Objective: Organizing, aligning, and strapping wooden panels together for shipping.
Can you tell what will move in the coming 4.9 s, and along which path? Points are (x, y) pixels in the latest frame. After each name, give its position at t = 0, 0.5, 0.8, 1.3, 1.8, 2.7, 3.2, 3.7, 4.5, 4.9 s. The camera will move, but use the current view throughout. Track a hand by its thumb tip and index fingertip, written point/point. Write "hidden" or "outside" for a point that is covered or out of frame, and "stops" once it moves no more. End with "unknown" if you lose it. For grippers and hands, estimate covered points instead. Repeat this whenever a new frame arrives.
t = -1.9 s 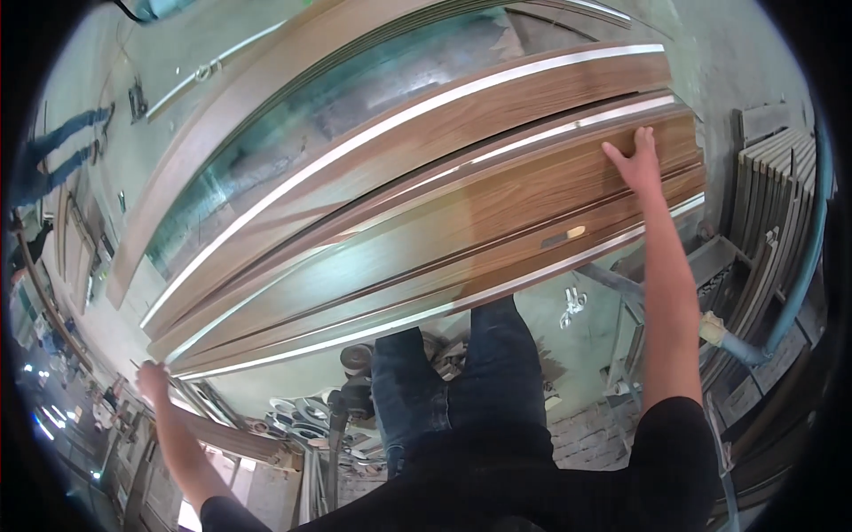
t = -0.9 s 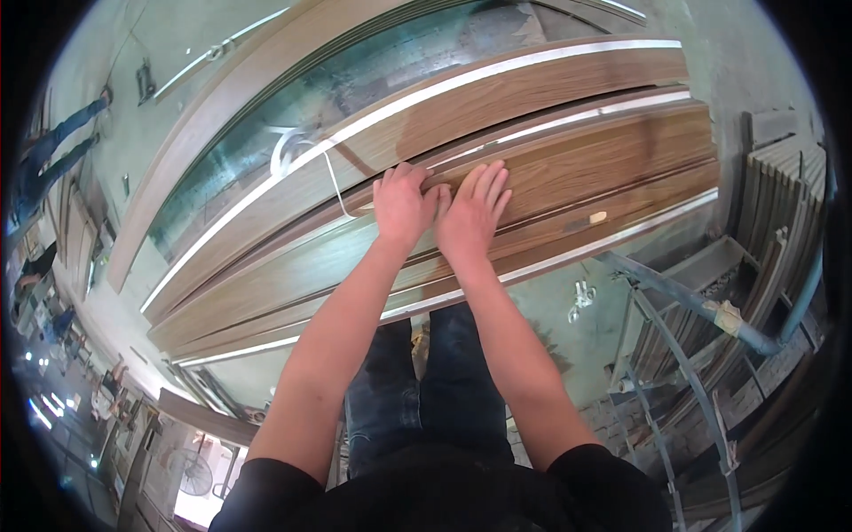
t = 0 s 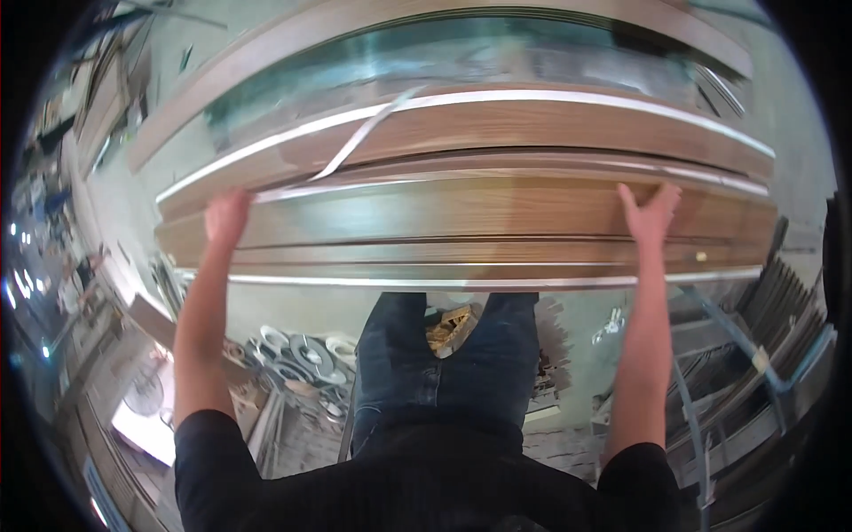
white tape backing strip: (349, 146) (210, 196) (280, 143) (292, 127) (242, 157) (176, 211) (187, 200) (178, 193) (178, 200) (169, 208)
left hand: (246, 199)/(241, 200) (302, 194)/(294, 187) (437, 186)/(422, 181) (426, 181)/(415, 171) (267, 196)/(261, 195) (243, 210)/(238, 197) (253, 204)/(251, 195) (195, 217)/(194, 211) (186, 231)/(185, 223) (160, 225)/(161, 223)
right hand: (625, 189)/(669, 181) (641, 180)/(650, 183) (629, 177)/(644, 184) (466, 181)/(520, 174) (438, 185)/(500, 180) (352, 185)/(396, 183) (274, 209)/(304, 196) (290, 204)/(309, 191) (252, 203)/(281, 201) (260, 207)/(281, 199)

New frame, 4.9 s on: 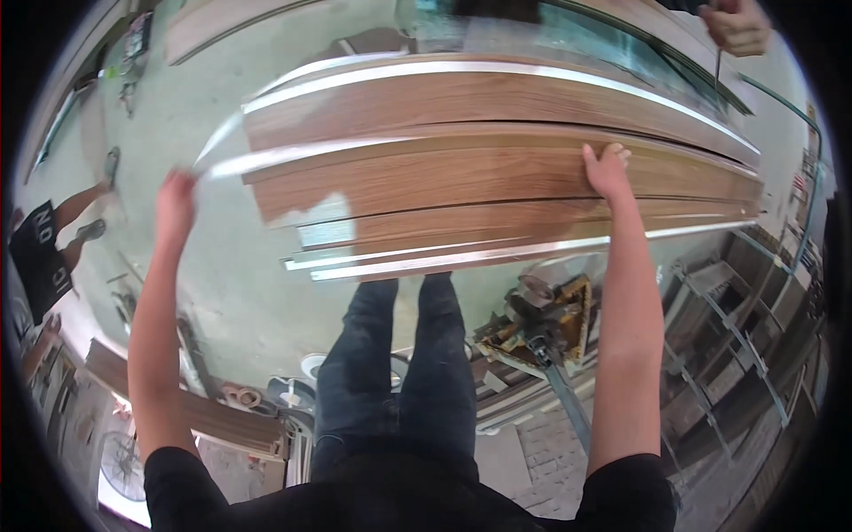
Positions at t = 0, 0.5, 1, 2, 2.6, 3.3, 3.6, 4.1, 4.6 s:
white tape backing strip: (220, 146) (136, 244) (217, 151) hidden hidden hidden hidden hidden hidden
left hand: (190, 184)/(192, 182) (214, 232)/(194, 215) (112, 338)/(114, 364) (276, 195)/(231, 170) (479, 165)/(429, 135) (598, 184)/(603, 138) (643, 159)/(619, 131) (715, 173)/(716, 155) (731, 172)/(727, 164)
right hand: (584, 144)/(620, 144) (586, 145)/(610, 142) (574, 144)/(598, 144) (570, 139)/(606, 139) (571, 145)/(604, 144) (661, 202)/(668, 190) (672, 209)/(675, 193) (721, 207)/(723, 205) (725, 206)/(727, 204)

